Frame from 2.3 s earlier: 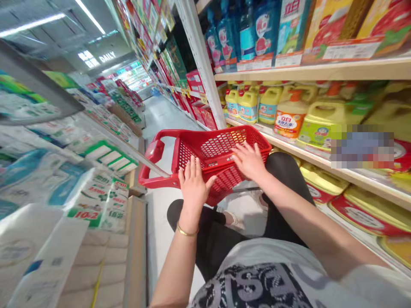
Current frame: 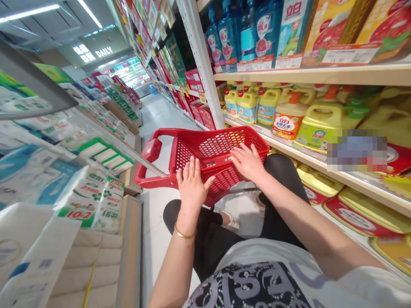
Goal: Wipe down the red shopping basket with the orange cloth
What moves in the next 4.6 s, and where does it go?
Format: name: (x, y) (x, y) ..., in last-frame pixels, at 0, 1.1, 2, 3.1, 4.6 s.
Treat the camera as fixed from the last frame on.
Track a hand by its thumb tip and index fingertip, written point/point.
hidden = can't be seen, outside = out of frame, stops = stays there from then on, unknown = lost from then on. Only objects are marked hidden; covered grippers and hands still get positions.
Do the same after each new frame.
orange cloth: hidden hidden (204, 165) hidden (230, 160)
right hand: (233, 157)/(231, 151) (230, 159)/(226, 152) (203, 171)/(198, 158) (243, 152)/(240, 145) (227, 161)/(230, 148)

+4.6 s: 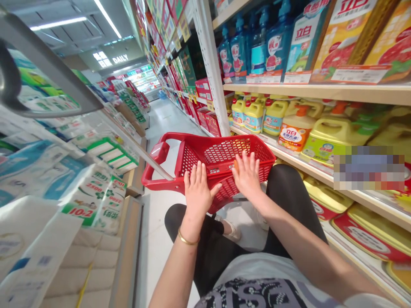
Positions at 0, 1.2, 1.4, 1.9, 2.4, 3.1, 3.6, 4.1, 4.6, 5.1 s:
orange cloth: (236, 167) (257, 173) (251, 164) (251, 177) (225, 175) (216, 175) (237, 174) (257, 173) (221, 174) (234, 169)
right hand: (233, 168)/(237, 155) (257, 160)/(256, 151) (248, 163)/(249, 155) (249, 162)/(247, 154) (224, 174)/(221, 164) (215, 177)/(212, 166) (229, 170)/(227, 161) (255, 162)/(254, 154) (217, 179)/(217, 165) (232, 169)/(232, 160)

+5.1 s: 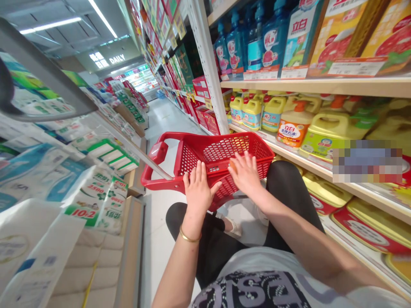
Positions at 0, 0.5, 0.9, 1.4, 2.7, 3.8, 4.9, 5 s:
orange cloth: (232, 167) (255, 173) (210, 173) (257, 169) (245, 210) (257, 162) (216, 171) (217, 171)
left hand: (219, 180)/(204, 163) (219, 181)/(204, 163) (219, 180)/(203, 163) (220, 181)/(204, 163) (240, 195)/(239, 198) (258, 161)/(251, 154) (223, 179)/(203, 161) (223, 179)/(204, 161)
right hand: (230, 167)/(230, 158) (253, 159)/(252, 152) (212, 177)/(207, 166) (250, 167)/(253, 153) (249, 197)/(238, 200) (252, 179)/(249, 174) (219, 178)/(214, 163) (219, 171)/(213, 165)

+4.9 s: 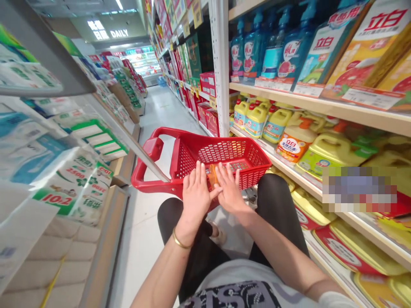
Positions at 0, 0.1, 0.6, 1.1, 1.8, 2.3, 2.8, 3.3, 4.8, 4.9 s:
orange cloth: (214, 177) (215, 177) (230, 176) hidden hidden hidden (250, 182) (243, 183) hidden hidden
left hand: (220, 186)/(203, 165) (220, 186)/(203, 165) (217, 183)/(203, 164) (223, 186)/(209, 178) (222, 189)/(211, 181) (207, 186)/(196, 169) (211, 185)/(199, 171) (220, 188)/(206, 167) stops
right hand: (216, 185)/(213, 168) (217, 177)/(211, 170) (231, 165)/(234, 152) (225, 168)/(226, 174) (231, 173)/(229, 171) (210, 177)/(210, 165) (254, 167)/(254, 159) (246, 172)/(246, 161) (250, 170)/(250, 159) (235, 174)/(233, 163)

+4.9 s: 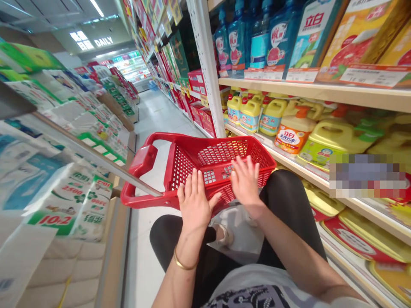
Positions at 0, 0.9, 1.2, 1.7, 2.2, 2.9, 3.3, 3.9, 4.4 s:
orange cloth: hidden (218, 183) (260, 177) (237, 180) (212, 182) (213, 183) (251, 170) (225, 184) (230, 186)
red shopping basket: (205, 171) (208, 169) (205, 170) (207, 169) (207, 168) (207, 168) (205, 170) (204, 180) (206, 177)
right hand: (233, 173)/(231, 161) (217, 183)/(214, 171) (267, 162)/(264, 155) (239, 172)/(235, 163) (211, 185)/(206, 171) (212, 185)/(207, 171) (251, 167)/(251, 157) (223, 185)/(221, 172) (223, 185)/(222, 170)

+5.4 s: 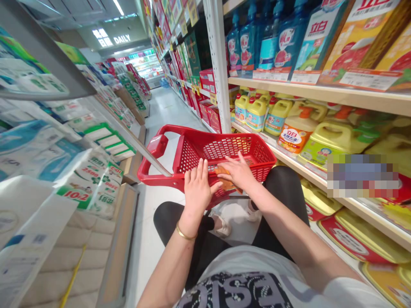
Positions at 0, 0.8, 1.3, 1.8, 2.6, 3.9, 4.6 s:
orange cloth: (225, 178) (278, 174) (273, 195) (248, 210) (205, 171) (221, 173) (231, 172)
left hand: (220, 180)/(206, 160) (221, 181)/(207, 163) (221, 181)/(209, 164) (236, 185)/(235, 181) (198, 175)/(195, 159) (210, 178)/(195, 159) (210, 177)/(195, 160)
right hand: (218, 174)/(217, 166) (277, 164)/(273, 156) (276, 171)/(261, 162) unknown

